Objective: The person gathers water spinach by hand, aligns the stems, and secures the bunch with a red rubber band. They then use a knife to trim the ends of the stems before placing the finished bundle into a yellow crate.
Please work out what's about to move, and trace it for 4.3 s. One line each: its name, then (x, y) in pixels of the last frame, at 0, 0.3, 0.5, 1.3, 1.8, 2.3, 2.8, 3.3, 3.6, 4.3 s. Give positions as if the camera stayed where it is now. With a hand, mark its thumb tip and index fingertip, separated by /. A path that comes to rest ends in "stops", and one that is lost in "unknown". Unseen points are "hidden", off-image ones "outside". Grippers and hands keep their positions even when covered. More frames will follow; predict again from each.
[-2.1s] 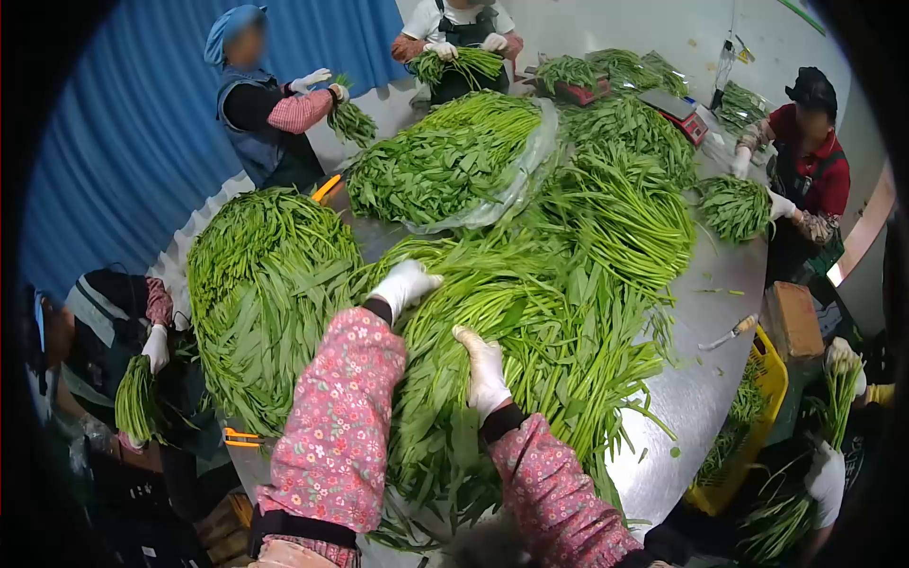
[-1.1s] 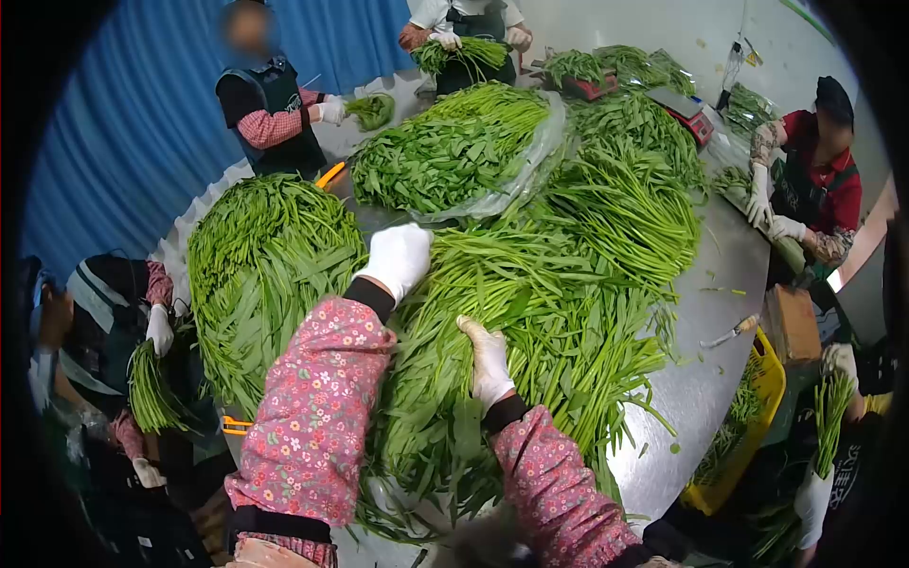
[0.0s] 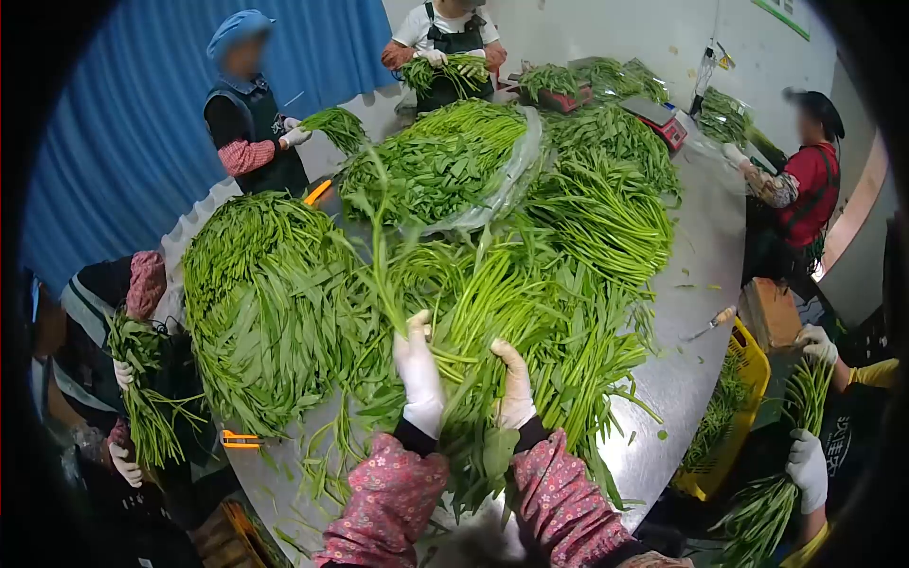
bunch of water spinach: (476, 352) (476, 388) (489, 394) outside outside outside outside outside outside outside
left hand: (421, 322)/(434, 323) (543, 369)/(521, 348) (554, 361)/(535, 348) outside outside outside outside unknown
right hand: (495, 343)/(480, 333) (545, 369)/(517, 354) (555, 373)/(525, 359) outside outside outside unknown

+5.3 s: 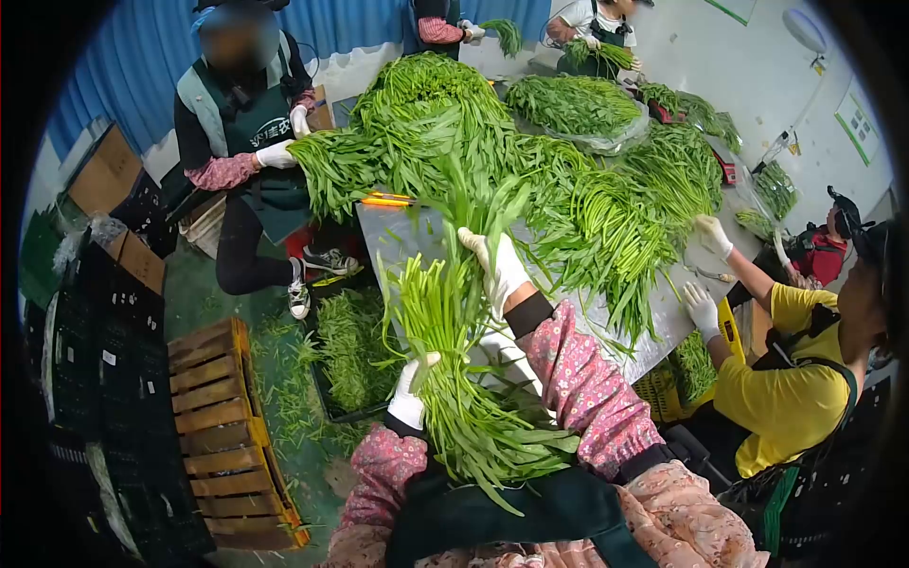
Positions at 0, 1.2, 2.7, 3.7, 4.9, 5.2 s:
bunch of water spinach: (462, 383) (414, 405) (439, 403) (503, 381) (448, 391) (436, 387)
left hand: (428, 357)/(454, 354) (365, 357)/(387, 351) (404, 352)/(418, 345) (472, 350)/(481, 327) (391, 340)/(433, 333) (383, 340)/(413, 327)
right hand: (460, 230)/(457, 236) (563, 306)/(547, 300) (492, 345)/(493, 322) (512, 430)/(488, 377) (342, 259)/(333, 246) (490, 346)/(476, 314)

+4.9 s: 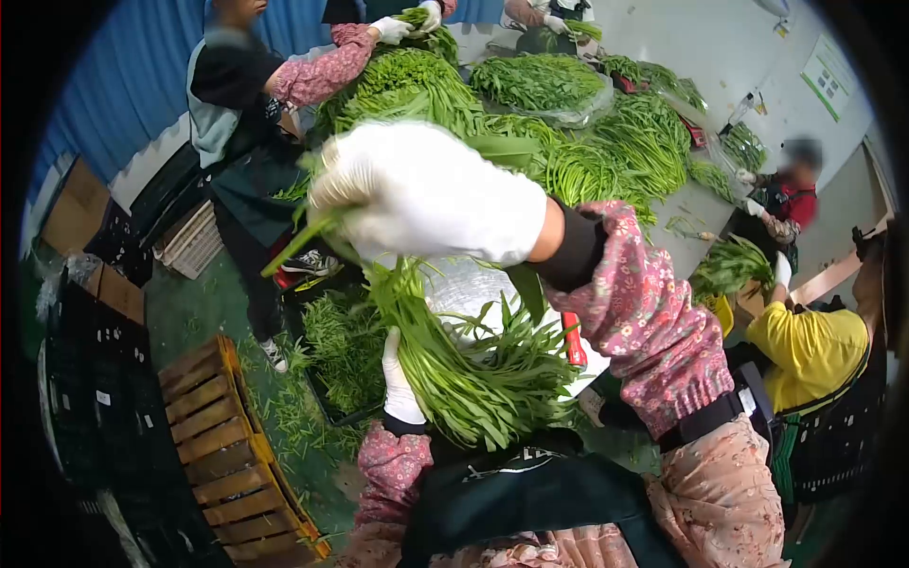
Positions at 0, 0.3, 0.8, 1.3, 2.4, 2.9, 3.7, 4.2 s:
bunch of water spinach: (454, 369) (441, 368) (455, 359) (451, 356) (438, 382) (418, 402) (252, 349) (471, 366)
left hand: (390, 325)/(431, 313) (380, 327)/(409, 311) (398, 320)/(432, 309) (400, 315)/(438, 314) (380, 343)/(408, 328) (362, 382)/(386, 352) (241, 339)/(232, 317) (499, 387)/(497, 360)
right hand: (346, 230)/(334, 219) (494, 314)/(475, 285) (452, 234)/(445, 145) (483, 292)/(494, 292) (501, 291)/(503, 302) (389, 328)/(394, 263) (503, 297)/(495, 244) (526, 349)/(519, 323)

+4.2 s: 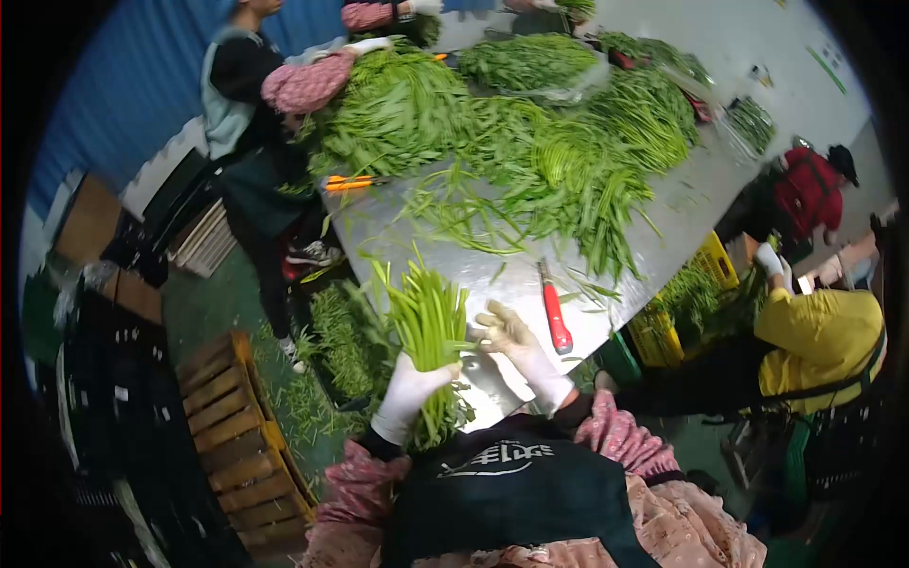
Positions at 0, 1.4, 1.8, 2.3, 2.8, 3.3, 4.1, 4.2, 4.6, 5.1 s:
bunch of water spinach: (429, 348) (410, 285) (393, 307) (373, 331) (289, 404) (259, 404) (243, 383) (244, 380) (224, 373) (226, 400)
red-handled knife: (552, 308) (553, 274) (514, 290) (456, 315) (348, 375) (303, 384) (325, 359) (321, 359) (383, 376) (353, 389)
left hand: (457, 370)/(457, 342) (422, 336)/(425, 325) unknown
right hand: (486, 332)/(486, 305) (531, 299)/(549, 280) unknown

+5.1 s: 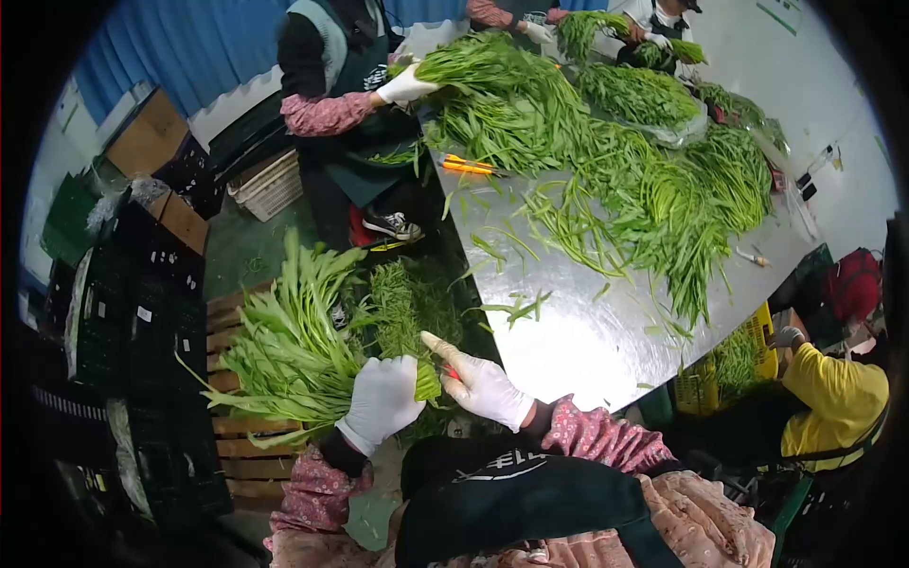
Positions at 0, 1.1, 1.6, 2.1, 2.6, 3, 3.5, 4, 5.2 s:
bunch of water spinach: (313, 358) (471, 326) (529, 291) (522, 279) (629, 302) (653, 336) (693, 360) (714, 332) (673, 313)
red-handled knife: (450, 372) (595, 302) (610, 333) stops
left hand: (421, 397)/(410, 375) (393, 228)/(399, 187) (421, 196)/(445, 150) (515, 241)/(493, 191) (643, 303)/(656, 260) (665, 337)/(672, 307) (541, 271)/(533, 248) (669, 386)/(709, 326) (632, 370)/(624, 336)
right hand: (450, 379)/(432, 335) (604, 310)/(624, 277) (590, 307)/(587, 276) (584, 332)/(600, 202) (606, 328)/(608, 260) (646, 346)/(632, 317) (724, 349)/(720, 331) (713, 330)/(723, 304) (689, 310)/(697, 287)

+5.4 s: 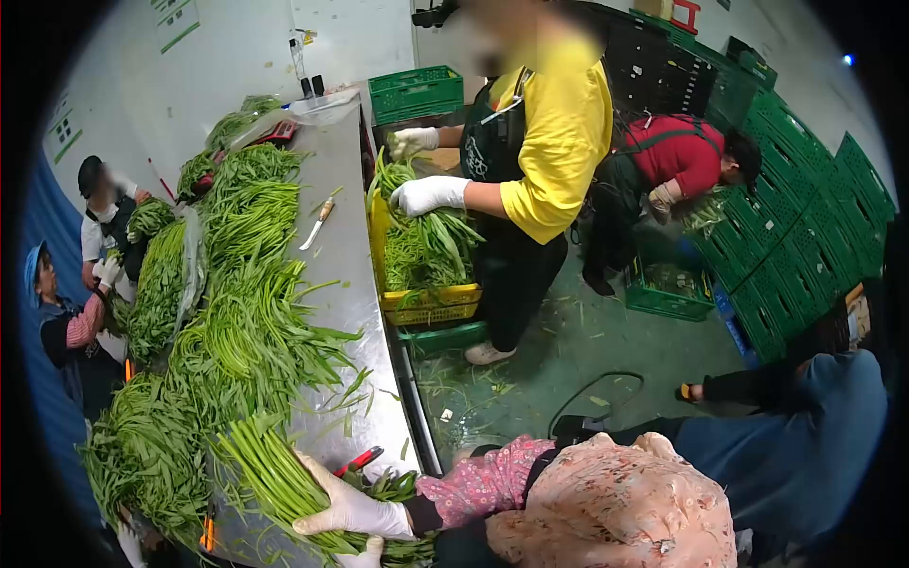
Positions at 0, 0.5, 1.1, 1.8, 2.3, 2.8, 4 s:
bunch of water spinach: (301, 497) (279, 562) outside (317, 538) outside outside outside
left hand: (373, 529)/(344, 522) outside/(329, 560) outside outside outside outside outside
right hand: (295, 528)/(287, 449) outside/(245, 510) outside/(268, 549) (288, 461)/(289, 473) (306, 488)/(298, 493) outside outside

